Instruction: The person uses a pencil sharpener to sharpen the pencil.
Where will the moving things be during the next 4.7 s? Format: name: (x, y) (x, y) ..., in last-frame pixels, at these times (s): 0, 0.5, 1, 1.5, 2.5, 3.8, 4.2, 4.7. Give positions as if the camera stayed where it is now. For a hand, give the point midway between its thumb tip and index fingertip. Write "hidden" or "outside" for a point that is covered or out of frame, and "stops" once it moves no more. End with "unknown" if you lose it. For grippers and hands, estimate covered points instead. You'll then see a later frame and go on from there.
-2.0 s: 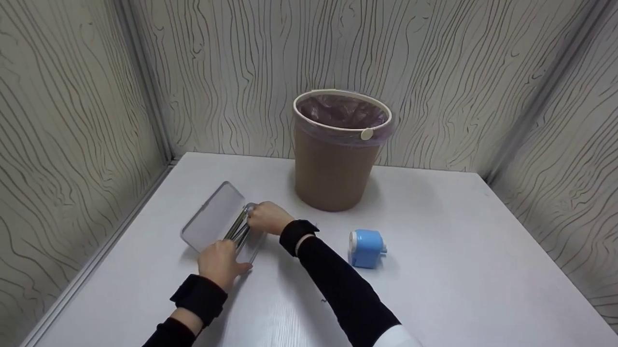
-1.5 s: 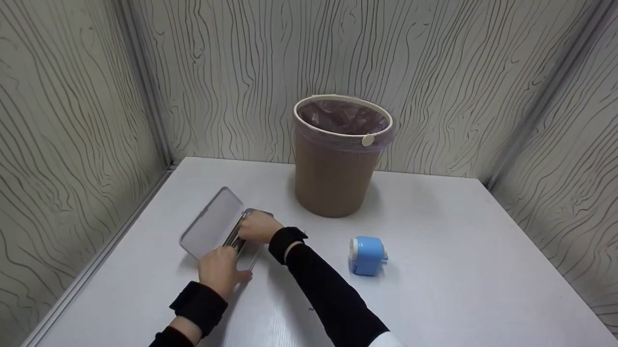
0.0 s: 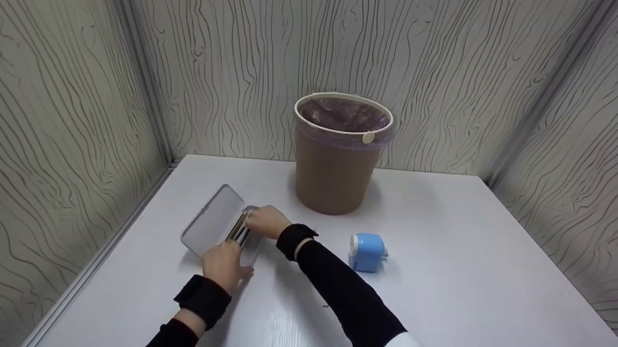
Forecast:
blue hand-crank pencil sharpener: (367, 252) (367, 252) (367, 252) (367, 255) (357, 247) (347, 251) stops
left hand: (253, 274) (278, 254) (314, 250) (328, 255) (353, 260) (350, 266) (347, 268) (346, 261)
right hand: (264, 234) (294, 231) (336, 236) (362, 255) (362, 246) (357, 253) (354, 257) (356, 259)

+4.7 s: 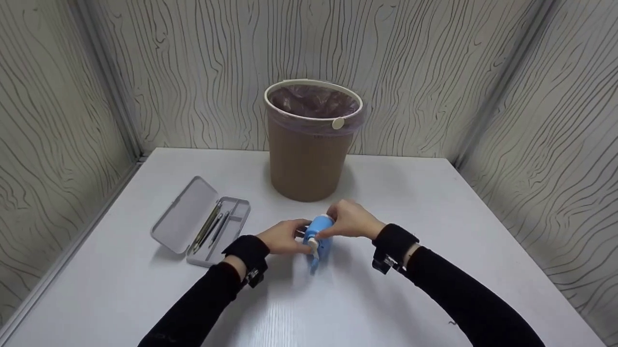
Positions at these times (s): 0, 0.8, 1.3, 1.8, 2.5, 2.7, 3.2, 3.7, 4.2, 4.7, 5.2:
clear blue shavings drawer: hidden hidden hidden hidden hidden hidden hidden hidden (328, 253) (337, 249) (348, 245)
right hand: (330, 242) (330, 240) (334, 249) (327, 257) (325, 258) (325, 258) (326, 259) (327, 260) (330, 260) (349, 258) (361, 252)

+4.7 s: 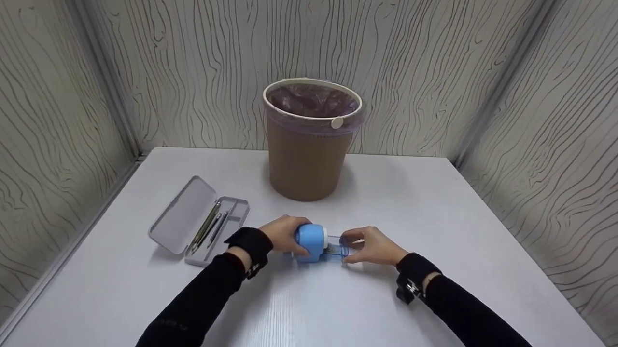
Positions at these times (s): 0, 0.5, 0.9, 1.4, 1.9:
clear blue shavings drawer: (336, 249) (347, 245) (358, 207) (370, 139) hidden
right hand: (348, 258) (361, 252) (373, 217) (387, 149) unknown

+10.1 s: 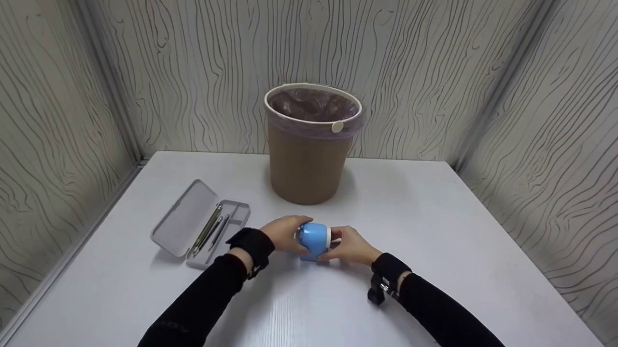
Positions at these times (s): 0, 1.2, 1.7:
blue hand-crank pencil sharpener: (314, 241) (400, 208) hidden
left hand: (318, 245) (277, 205) unknown
right hand: (326, 257) (406, 228) unknown

